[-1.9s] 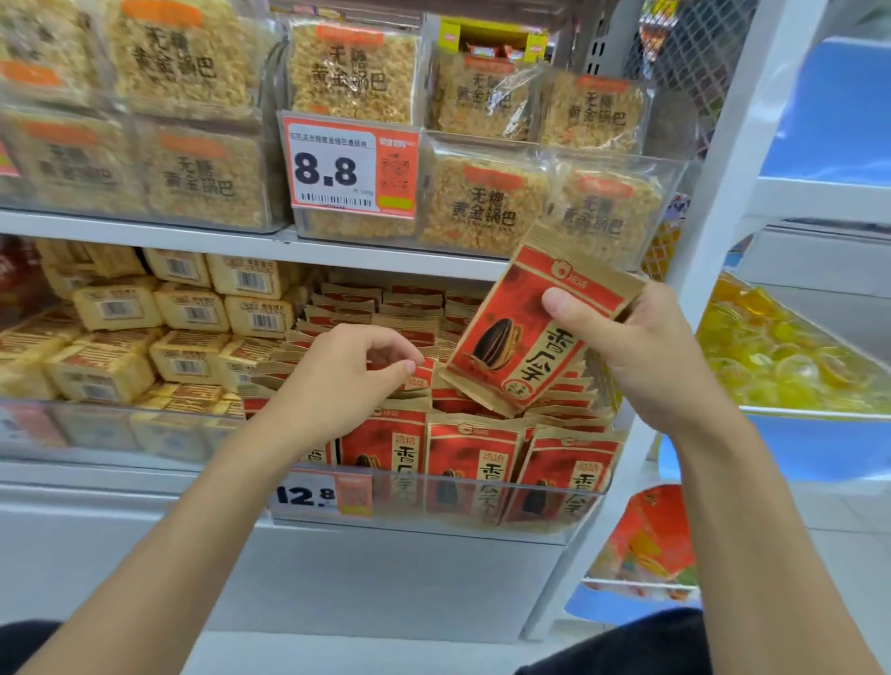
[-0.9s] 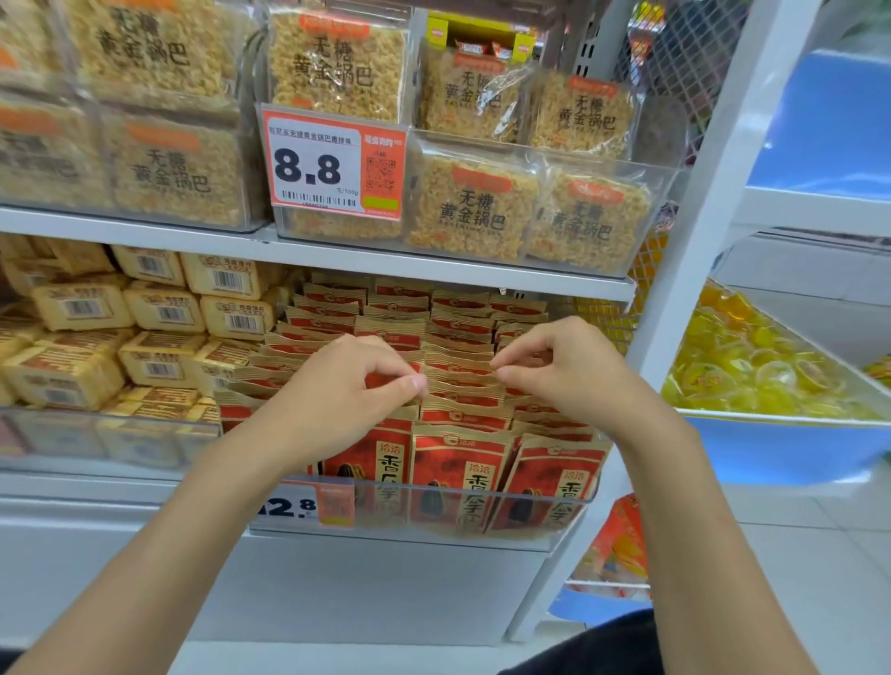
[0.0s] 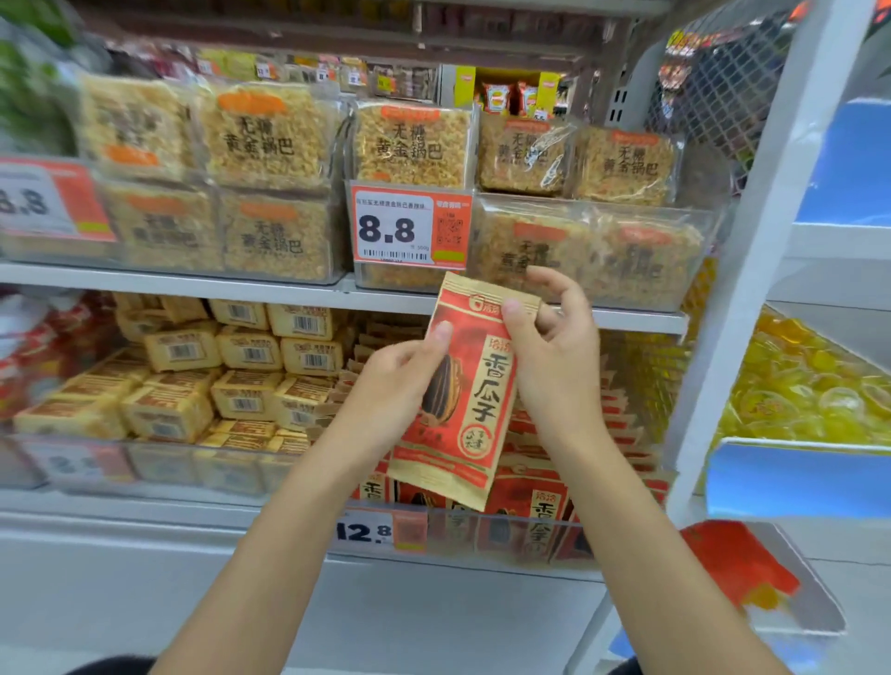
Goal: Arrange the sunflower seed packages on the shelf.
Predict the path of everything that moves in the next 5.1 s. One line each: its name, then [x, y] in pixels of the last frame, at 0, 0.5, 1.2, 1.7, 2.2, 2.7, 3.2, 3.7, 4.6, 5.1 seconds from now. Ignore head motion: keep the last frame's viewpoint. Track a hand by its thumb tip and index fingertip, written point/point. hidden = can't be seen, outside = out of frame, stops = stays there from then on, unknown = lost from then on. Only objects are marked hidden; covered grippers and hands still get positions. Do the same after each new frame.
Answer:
red and tan sunflower seed packet: [462, 390] [451, 373] [443, 337] [422, 324] [429, 358] [436, 369] [460, 339] [546, 314] [543, 397] [529, 425]
left hand: [452, 323]/[482, 369] [427, 308]/[452, 350] [425, 309]/[435, 362] [398, 310]/[388, 292] [406, 315]/[429, 312] [415, 321]/[435, 317] [455, 342]/[511, 362] [516, 368]/[505, 333] [510, 360]/[521, 362] [515, 373]/[492, 420]
right hand: [512, 296]/[524, 275] [488, 309]/[467, 332] [440, 379]/[447, 345] [429, 413]/[435, 327] [411, 399]/[443, 297] [466, 352]/[454, 349] [491, 316]/[477, 292] [566, 306]/[577, 263] [557, 373]/[543, 372] [532, 402]/[530, 406]

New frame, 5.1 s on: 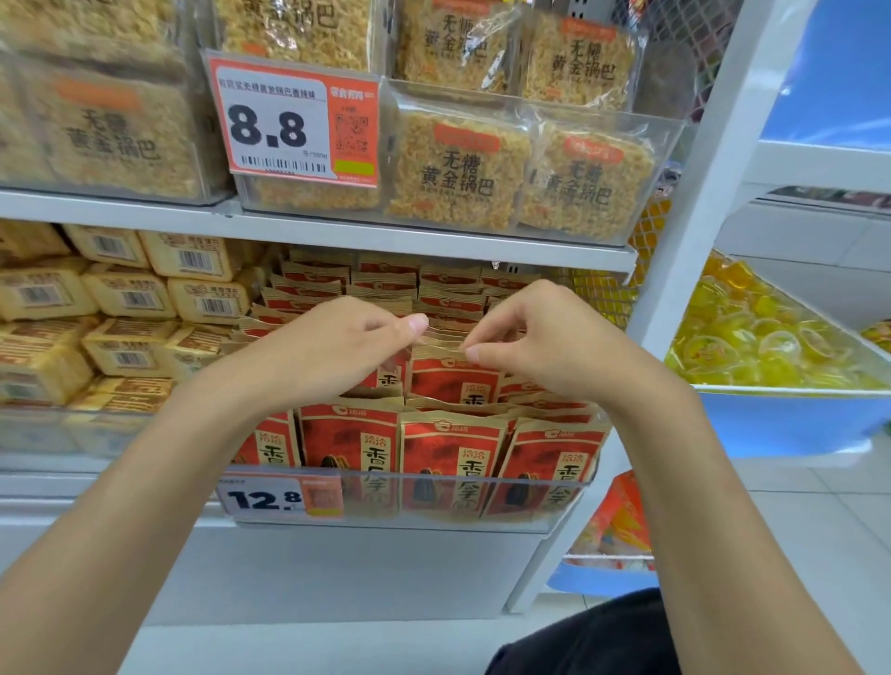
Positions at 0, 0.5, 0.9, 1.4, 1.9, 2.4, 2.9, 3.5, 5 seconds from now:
red and tan sunflower seed packet: hidden [450, 365] [491, 242] [362, 303] [330, 310] [296, 260] [273, 252] [329, 290] [481, 253]
left hand: [434, 315]/[414, 370] [421, 340]/[438, 370] [383, 300]/[410, 321] [342, 262]/[361, 290] [290, 233]/[337, 295] [224, 214]/[303, 259] [216, 191]/[275, 191] [279, 225]/[335, 226] [423, 252]/[411, 244]
right hand: [459, 349]/[456, 354] [462, 354]/[455, 351] [547, 167]/[534, 156] [432, 215]/[430, 229] [354, 291]/[343, 310] [304, 374]/[307, 310] [261, 336]/[340, 200] [382, 262]/[364, 262] [514, 217]/[511, 179]

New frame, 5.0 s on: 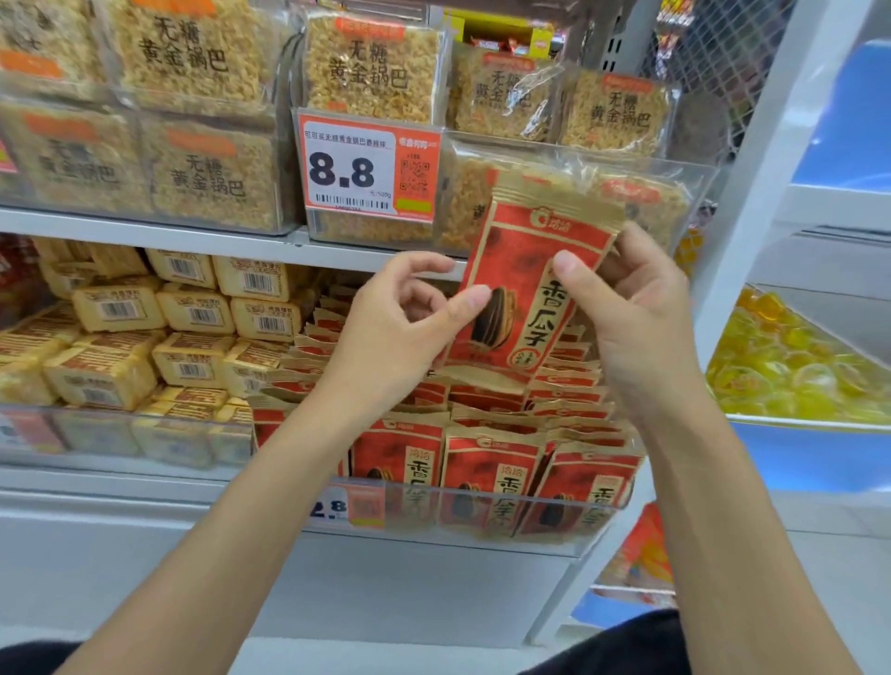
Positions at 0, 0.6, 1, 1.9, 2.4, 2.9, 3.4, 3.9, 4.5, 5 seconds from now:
red and tan sunflower seed packet: [528, 285] [505, 346] [488, 383] hidden hidden hidden hidden hidden hidden hidden
red and tan sunflower seed packet: hidden hidden hidden [483, 371] [549, 247] [405, 335] [382, 325] [356, 300] [345, 270] [403, 354]
left hand: [474, 283]/[461, 275] [414, 361]/[429, 364] [414, 343]/[426, 342] [454, 372]/[473, 366] [436, 357]/[459, 351] [406, 278]/[416, 320] [359, 256]/[398, 295] [311, 243]/[364, 277] [331, 214]/[348, 217] [387, 278]/[399, 283]
right hand: [559, 254]/[558, 222] [524, 330]/[518, 307] [502, 366]/[493, 369] [491, 368]/[487, 366] [619, 192]/[608, 188] [479, 248]/[477, 253] [397, 305]/[390, 328] [351, 382]/[367, 316] [354, 386]/[368, 253] [445, 291]/[422, 297]

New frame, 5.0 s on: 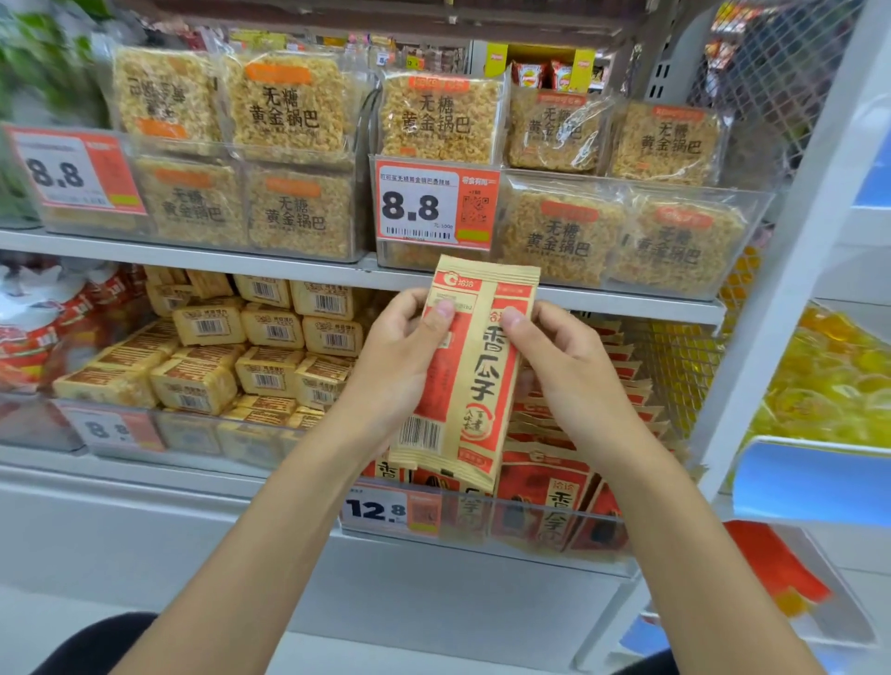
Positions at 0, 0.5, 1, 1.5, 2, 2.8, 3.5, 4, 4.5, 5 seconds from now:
red and tan sunflower seed packet: [465, 370] [469, 379] [464, 362] [527, 297] [597, 304] [541, 389] hidden hidden hidden hidden
red and tan sunflower seed packet: hidden hidden hidden hidden hidden hidden [530, 376] [569, 318] [481, 356] [474, 366]
left hand: [452, 301]/[460, 305] [467, 314]/[476, 308] [481, 340]/[529, 390] [495, 290]/[487, 290] [483, 376]/[502, 377] [496, 364]/[524, 339] [496, 376]/[523, 374] [489, 377]/[521, 375] [470, 298]/[489, 321] [457, 294]/[483, 330]
right hand: [506, 314]/[483, 318] [551, 296]/[542, 320] [549, 292]/[521, 312] [554, 295]/[564, 259] [626, 313]/[635, 287] [574, 379]/[564, 382] [549, 375]/[543, 373] [631, 271]/[620, 264] [553, 270]/[552, 274] [532, 276]/[505, 311]

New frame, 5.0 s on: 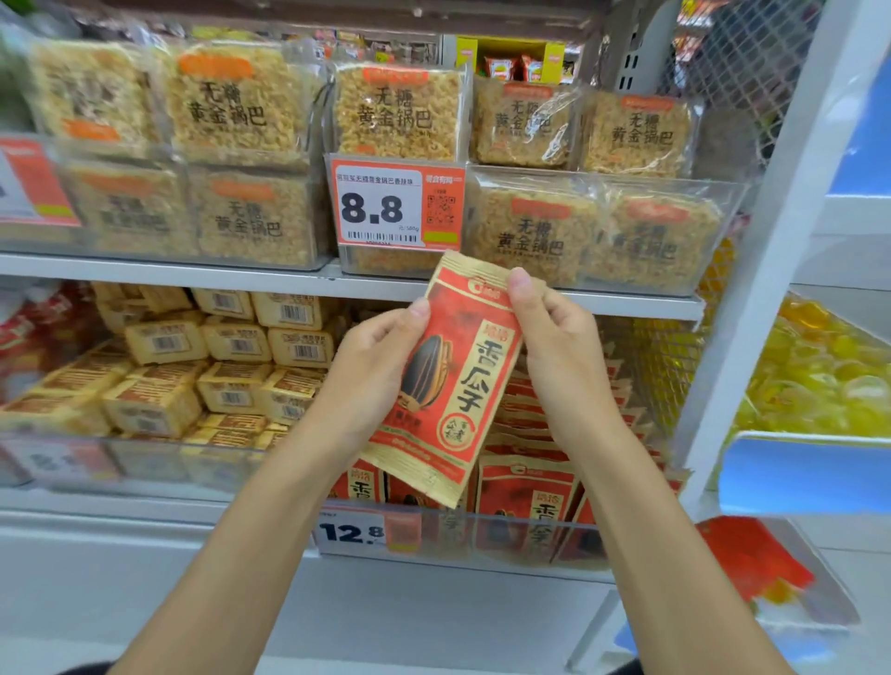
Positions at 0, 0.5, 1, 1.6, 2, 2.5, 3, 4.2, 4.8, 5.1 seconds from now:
red and tan sunflower seed packet: [448, 377] [416, 341] [391, 307] [397, 317] [420, 343] [464, 394] [494, 352] [527, 368] [509, 381] hidden
left hand: [426, 302]/[457, 338] [362, 280]/[403, 315] [338, 271]/[364, 290] [381, 270]/[395, 265] [399, 294]/[424, 293] [465, 340]/[488, 331] [497, 354]/[488, 360] [468, 374]/[482, 337] [471, 379]/[496, 371] [464, 383]/[495, 372]
right hand: [505, 280]/[479, 317] [415, 364]/[413, 338] [406, 411]/[396, 361] [413, 375]/[438, 284] [427, 372]/[441, 332] [517, 300]/[490, 304] [598, 250]/[514, 262] [552, 345]/[527, 333] [533, 389]/[503, 389] [547, 358]/[529, 352]

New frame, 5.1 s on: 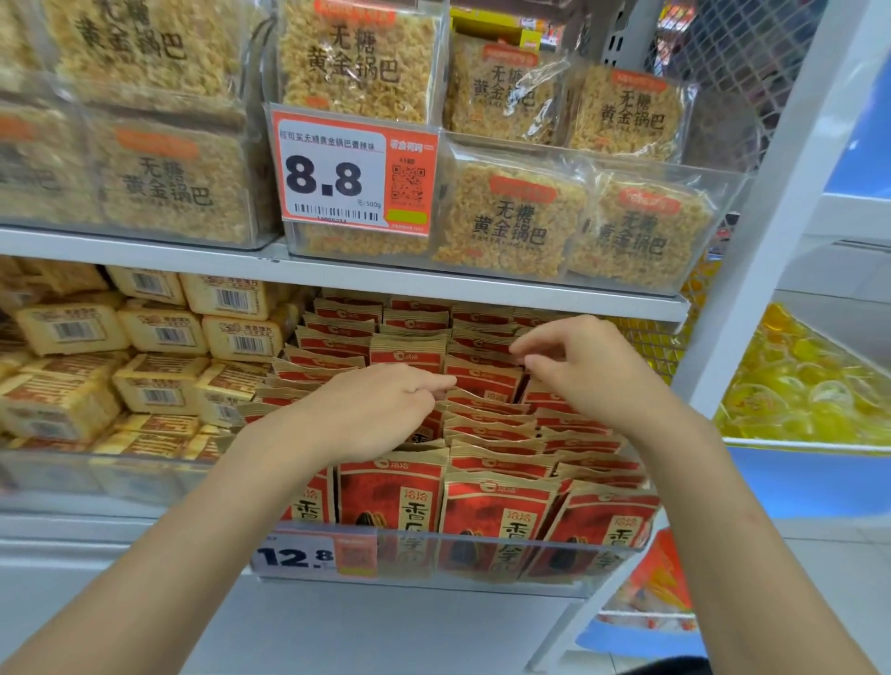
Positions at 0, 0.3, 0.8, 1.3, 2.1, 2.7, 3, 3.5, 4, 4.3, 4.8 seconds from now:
red and tan sunflower seed packet: hidden [479, 376] [483, 378] [556, 250] [415, 332] [383, 305] [385, 278] [400, 357] [427, 418] [436, 357] [468, 319]
left hand: [429, 385]/[464, 372] [437, 383]/[467, 373] [458, 398]/[466, 378] [419, 321]/[438, 298] [374, 272]/[423, 321] [321, 262]/[386, 311] [373, 260]/[359, 223] [356, 284]/[406, 290] [426, 323]/[460, 346] [414, 327]/[485, 369] [479, 351]/[447, 276]
right hand: [521, 357]/[501, 350] [497, 378]/[490, 366] [500, 362]/[495, 368] [618, 190]/[622, 184] [419, 333]/[413, 323] [381, 430]/[387, 328] [405, 404]/[386, 267] [401, 379]/[438, 284] [497, 303]/[467, 338] [538, 268]/[497, 280] [498, 293]/[498, 255]

